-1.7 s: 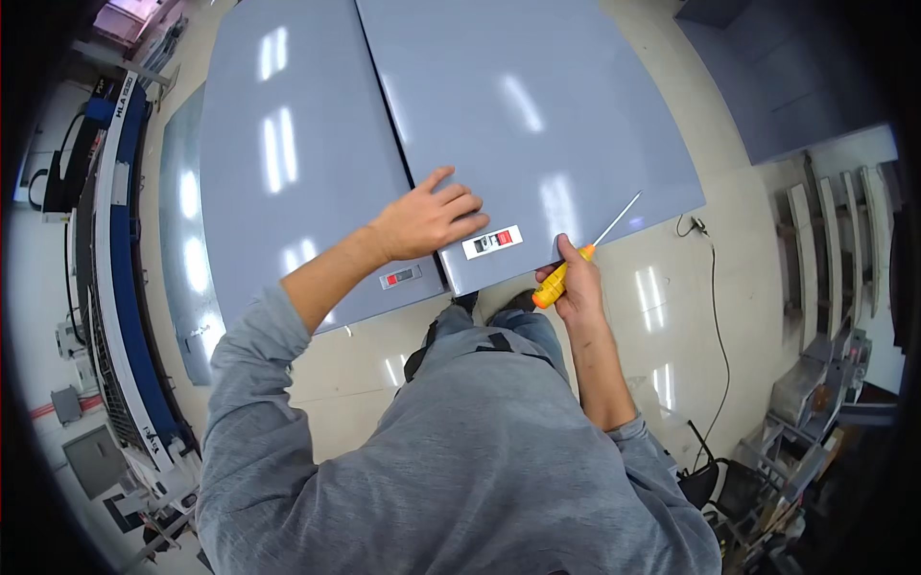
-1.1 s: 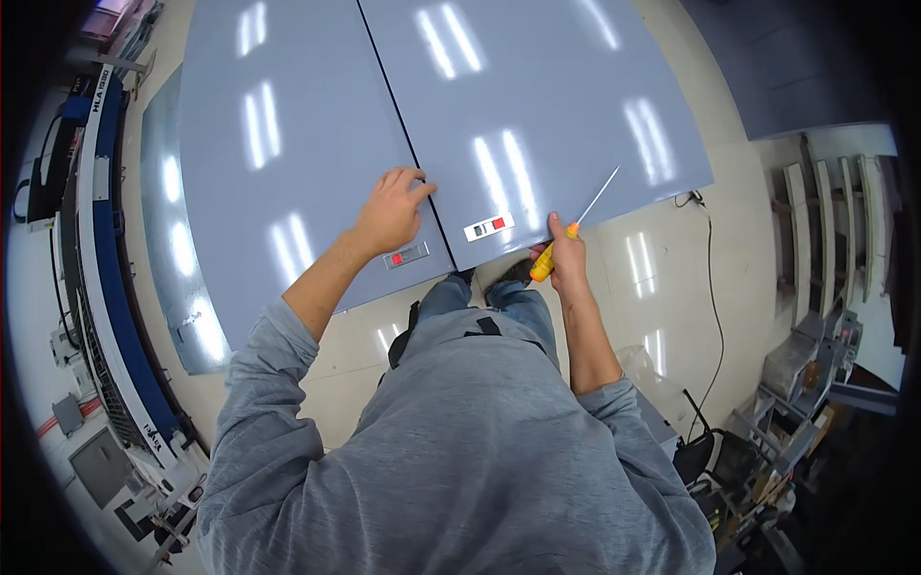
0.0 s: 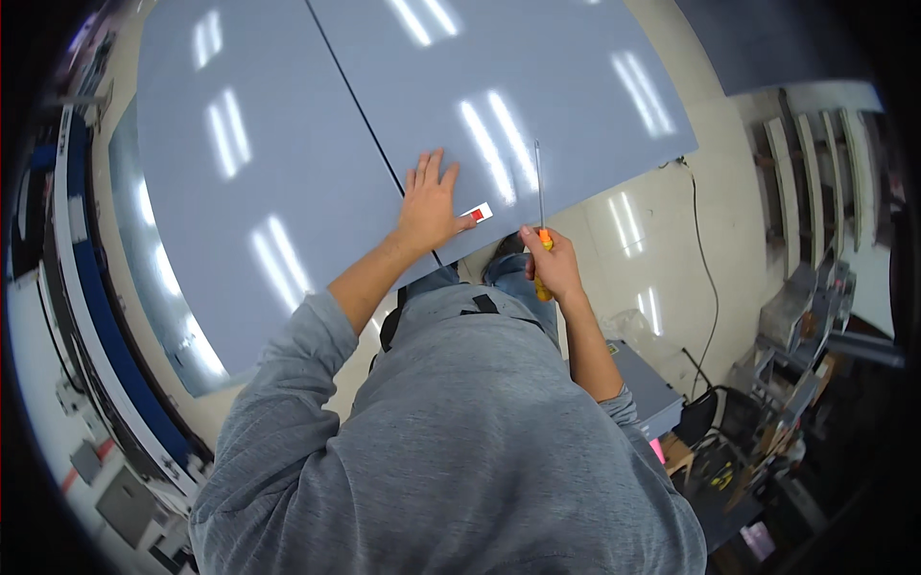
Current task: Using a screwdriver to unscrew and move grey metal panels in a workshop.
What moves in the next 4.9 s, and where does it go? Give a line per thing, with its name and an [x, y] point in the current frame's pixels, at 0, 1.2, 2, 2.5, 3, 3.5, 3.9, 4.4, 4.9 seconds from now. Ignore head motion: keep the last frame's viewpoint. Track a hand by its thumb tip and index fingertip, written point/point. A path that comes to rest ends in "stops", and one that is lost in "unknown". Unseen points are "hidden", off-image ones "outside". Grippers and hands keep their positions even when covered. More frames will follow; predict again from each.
yellow-handled screwdriver: [543, 227] [543, 204] [525, 212] [533, 207] [535, 214] [498, 214] [456, 217] [413, 216] [328, 239]
grey metal cabinet door: [259, 165] [259, 165] [259, 165] [259, 165] [259, 165] [259, 165] [246, 181] [222, 166] [190, 296]
grey metal cabinet door: [504, 93] [484, 60] stops
left hand: [469, 220]/[453, 163] [405, 276]/[415, 289] [477, 249]/[469, 255] [386, 258]/[383, 287] [380, 263]/[379, 285] [399, 248]/[387, 257] [395, 253]/[389, 264] [390, 255]/[384, 268] [305, 313]/[304, 319]
right hand: [521, 232]/[521, 243] [520, 209]/[525, 218] [514, 233]/[521, 233] [525, 227]/[528, 223] [522, 232]/[527, 231] [485, 230]/[490, 231] [438, 235]/[451, 238] [392, 233]/[418, 226] [318, 284]/[354, 272]

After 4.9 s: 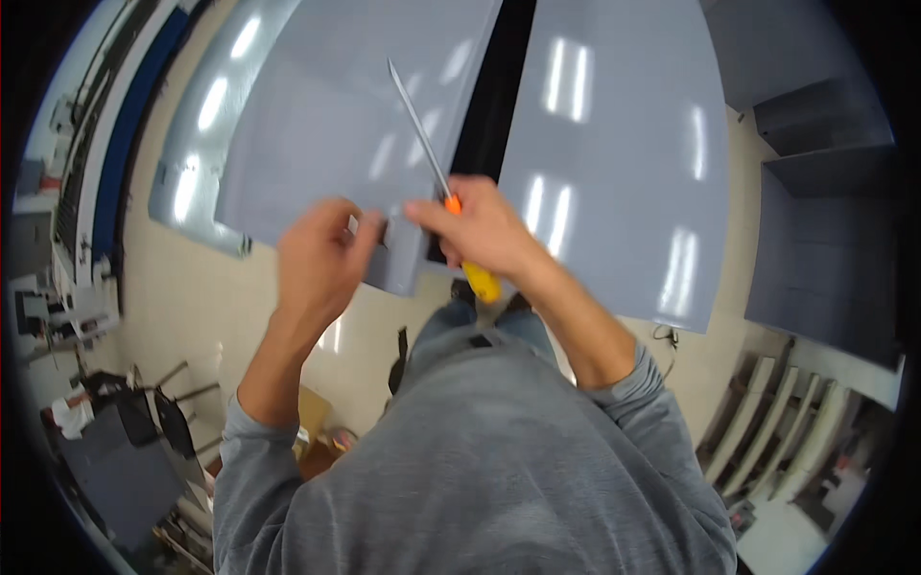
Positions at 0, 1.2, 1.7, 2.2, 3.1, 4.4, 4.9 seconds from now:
grey metal cabinet door: [353, 115] [167, 212] [177, 206] [171, 167] hidden hidden hidden
left hand: [364, 227]/[356, 231] [504, 228]/[494, 237] [505, 224]/[494, 232] [509, 228]/[499, 234] stops
right hand: [407, 213]/[436, 229] [121, 94]/[139, 122] [126, 86]/[130, 114] unknown

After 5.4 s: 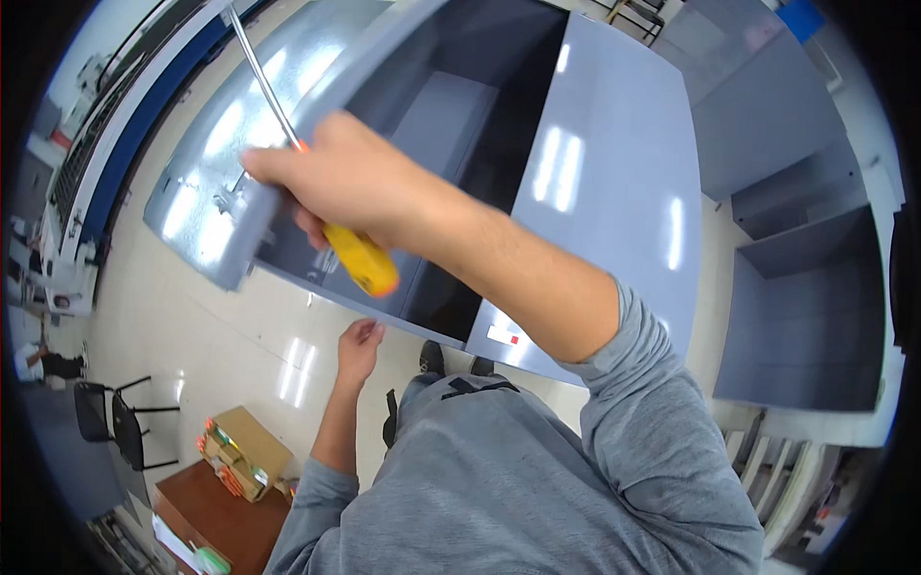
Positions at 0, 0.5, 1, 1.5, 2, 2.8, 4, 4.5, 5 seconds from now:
yellow-handled screwdriver: [305, 152] [475, 292] [474, 301] [472, 299] [472, 300] [522, 321] [573, 345] [795, 441] [817, 440]
grey metal cabinet door: [324, 101] [417, 188] [412, 218] [423, 223] [795, 206] stops
grey metal cabinet door: [612, 187] [612, 187] [612, 187] [612, 187] [612, 187] [612, 187] [678, 289] [811, 351] [816, 366]
left hand: [379, 327]/[375, 321] [416, 370]/[412, 365] [423, 380]/[418, 376] [446, 377]/[440, 375] [446, 384]/[440, 381] [458, 377]/[451, 375] [535, 311]/[533, 324] [846, 362]/[824, 362] [857, 406]/[863, 380]
right hand: [254, 165]/[296, 215] [448, 291]/[463, 301] [449, 298]/[466, 308] [445, 298]/[469, 317] [456, 310]/[475, 316] [506, 337]/[519, 335] [559, 355]/[562, 365] [787, 421]/[791, 405] [819, 416]/[822, 411]

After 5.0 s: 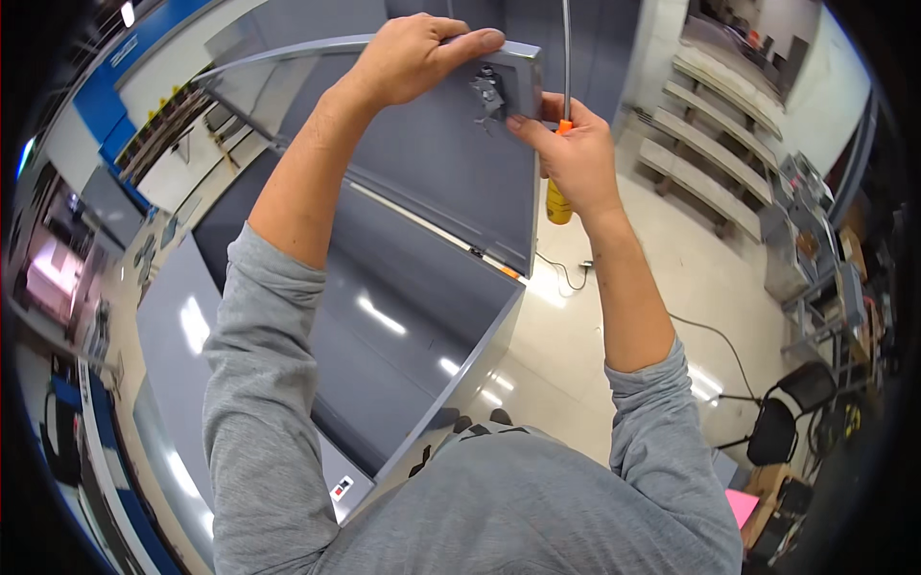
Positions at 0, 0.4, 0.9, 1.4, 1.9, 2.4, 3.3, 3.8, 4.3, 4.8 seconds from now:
yellow-handled screwdriver: [566, 115] [577, 304] [574, 269] [566, 197] [521, 144] [506, 108] [516, 116] stops
grey metal cabinet door: [417, 151] [437, 140] [431, 128] [436, 132] [429, 117] [437, 107] stops
left hand: [500, 44]/[481, 28] [521, 23]/[490, 31] [528, 16]/[494, 27] [555, 27]/[518, 28] [569, 29]/[525, 29] [577, 29]/[531, 31] stops
right hand: [514, 122]/[523, 107] [564, 291]/[565, 291] [574, 299]/[583, 280] [551, 217]/[548, 224] [505, 141]/[494, 161] [490, 98]/[480, 113] [502, 107]/[488, 116] [517, 101]/[490, 119] stops

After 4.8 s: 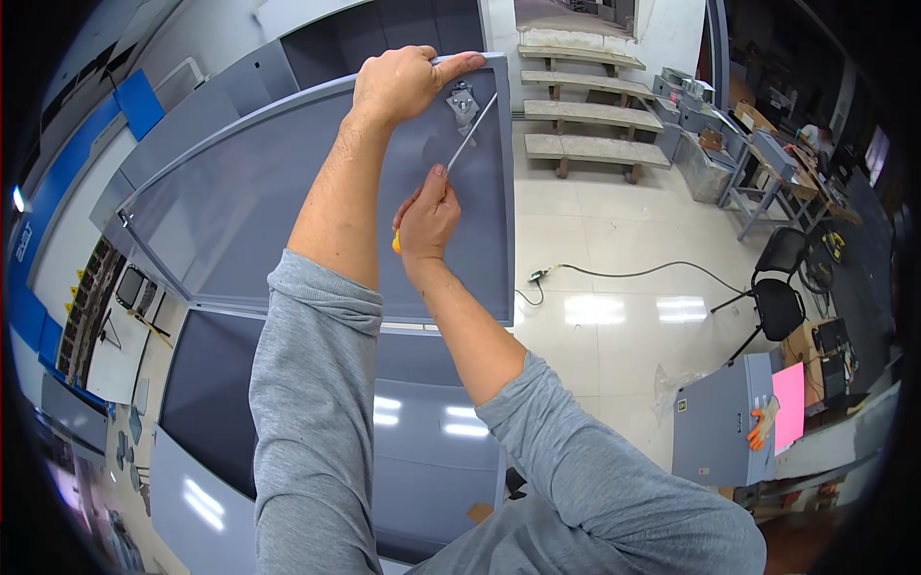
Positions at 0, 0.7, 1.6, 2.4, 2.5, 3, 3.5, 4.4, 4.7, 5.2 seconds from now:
yellow-handled screwdriver: [446, 171] [447, 168] [449, 174] [538, 341] [524, 375] [509, 454] [506, 463] [501, 427] [508, 434] [489, 495]
grey metal cabinet door: [345, 201] [348, 194] [349, 197] [228, 365] [226, 499] outside outside outside stops
left hand: [482, 60]/[426, 81] [481, 62]/[422, 85] [478, 62]/[420, 85] [395, 284]/[373, 324] [380, 461]/[382, 444] outside/[405, 572] [489, 574]/outside [464, 543]/[474, 548] [471, 536]/[478, 553] [539, 534]/[544, 543]
right hand: [441, 160]/[418, 195] [441, 162]/[419, 196] [441, 172]/[421, 205] [513, 297]/[501, 320] [494, 350]/[481, 375] [485, 467]/[491, 477] [489, 483]/[497, 486] [502, 450]/[510, 446] [512, 456]/[520, 451] [497, 506]/[503, 501]

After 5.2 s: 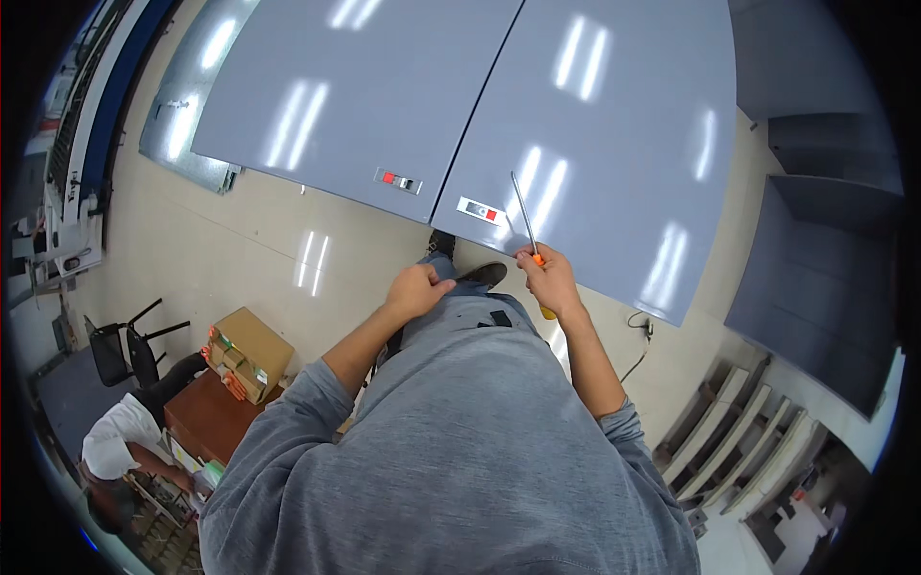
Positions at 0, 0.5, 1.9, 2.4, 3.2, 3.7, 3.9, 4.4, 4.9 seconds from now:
yellow-handled screwdriver: [534, 249] [526, 233] [374, 60] [401, 80] [461, 145] [466, 155] [465, 160] [511, 193] [493, 210]
grey metal cabinet door: [353, 86] [353, 86] [296, 81] [307, 78] [346, 80] stops
left hand: [450, 282]/[431, 282] [417, 184]/[400, 184] [477, 174]/[473, 148] [489, 168]/[479, 154] [442, 279]/[436, 272] [436, 278]/[428, 270] [436, 280]/[429, 271] [443, 275]/[435, 267] [438, 262]/[428, 252]
right hand: [518, 253]/[518, 259] [510, 241]/[514, 248] [322, 75]/[359, 92] [366, 91]/[388, 119] [426, 141]/[448, 159] [437, 151]/[457, 169] [439, 162]/[459, 175] [496, 219]/[511, 215] [471, 212]/[489, 228]

